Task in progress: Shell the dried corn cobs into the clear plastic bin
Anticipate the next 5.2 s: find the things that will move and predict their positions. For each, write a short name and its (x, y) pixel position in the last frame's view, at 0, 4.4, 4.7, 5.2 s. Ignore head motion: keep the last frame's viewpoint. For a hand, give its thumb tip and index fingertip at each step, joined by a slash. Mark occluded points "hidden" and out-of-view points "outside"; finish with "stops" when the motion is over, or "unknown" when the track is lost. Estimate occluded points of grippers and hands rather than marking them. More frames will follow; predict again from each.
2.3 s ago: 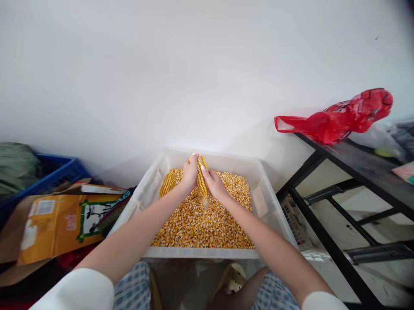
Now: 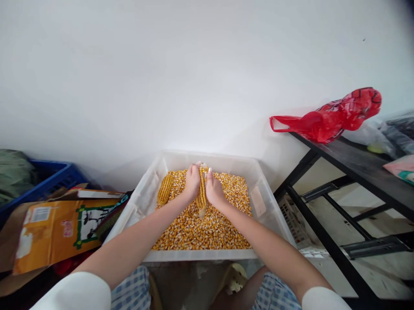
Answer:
partly shelled corn cob: (202, 189) (192, 176) (189, 173) (189, 173)
right hand: (210, 172)/(202, 179) (199, 185)/(193, 179) (208, 175)/(203, 173) (219, 169)/(219, 173)

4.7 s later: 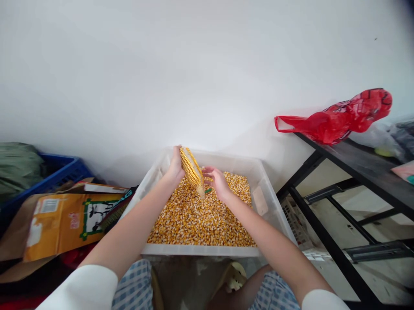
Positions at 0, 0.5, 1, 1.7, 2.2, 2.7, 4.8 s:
partly shelled corn cob: (192, 171) (192, 170) (193, 172) (193, 173) (195, 174) (196, 176) (201, 182)
left hand: (180, 145)/(188, 151) (180, 146)/(188, 151) (181, 145)/(189, 152) (179, 150)/(187, 154) (182, 150)/(189, 154) (185, 153)/(193, 156) unknown
right hand: (211, 173)/(206, 171) (222, 167)/(222, 171) (214, 164)/(218, 175) (199, 177)/(196, 173) (200, 174)/(196, 174) (199, 177)/(201, 169) (201, 176)/(200, 174)

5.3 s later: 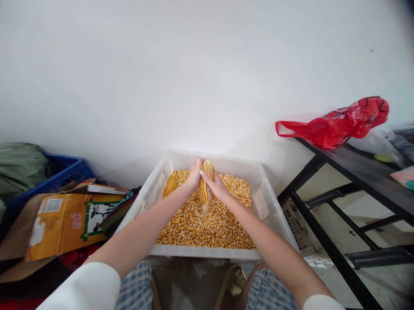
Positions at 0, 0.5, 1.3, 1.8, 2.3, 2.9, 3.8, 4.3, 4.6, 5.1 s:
right hand: (205, 174)/(203, 168) (209, 174)/(203, 172) (205, 177)/(204, 171) (209, 174)/(205, 177) (210, 172)/(205, 177) (208, 174)/(203, 173) (204, 175)/(202, 172) (205, 175)/(203, 181) (207, 175)/(204, 183) (208, 173)/(207, 171)

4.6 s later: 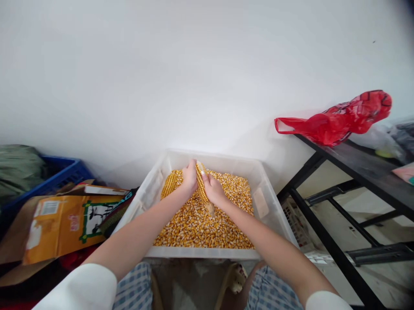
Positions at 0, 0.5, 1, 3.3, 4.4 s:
partly shelled corn cob: (204, 186) (208, 188) (209, 190) (194, 171) (225, 181)
left hand: (196, 161)/(198, 165) (203, 162)/(206, 167) (207, 163)/(209, 169) (177, 156)/(184, 157) (227, 185)/(222, 185)
right hand: (205, 175)/(202, 182) (207, 172)/(205, 171) (210, 169)/(208, 176) (212, 166)/(204, 171) (241, 164)/(236, 168)

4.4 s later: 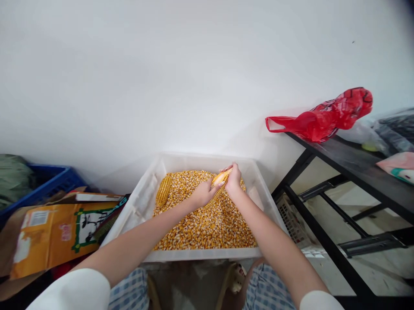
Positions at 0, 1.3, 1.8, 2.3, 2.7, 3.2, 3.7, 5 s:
partly shelled corn cob: (219, 182) (211, 191) (196, 176) (196, 180) (198, 181) (198, 184) (199, 179) (215, 188)
left hand: (221, 185)/(216, 186) (213, 174)/(220, 176) unknown
right hand: (234, 164)/(230, 169) (228, 164)/(222, 170) (192, 194)/(192, 184) (191, 195)/(191, 189) (192, 197)/(191, 192) (191, 199)/(191, 196) (192, 191)/(192, 189) (222, 155)/(221, 159)

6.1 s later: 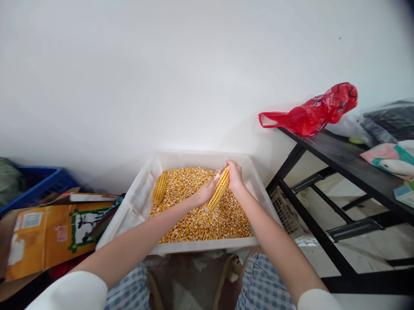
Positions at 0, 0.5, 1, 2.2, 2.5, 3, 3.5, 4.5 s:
partly shelled corn cob: (219, 188) (218, 191) (220, 185) (222, 186) (225, 180) (229, 179) (228, 179) (225, 182)
right hand: (228, 161)/(227, 166) (226, 163)/(225, 169) (232, 159)/(231, 165) (235, 160)/(234, 165) (241, 158)/(240, 162) (244, 157)/(242, 162) (243, 158)/(242, 163) (242, 160)/(240, 165)

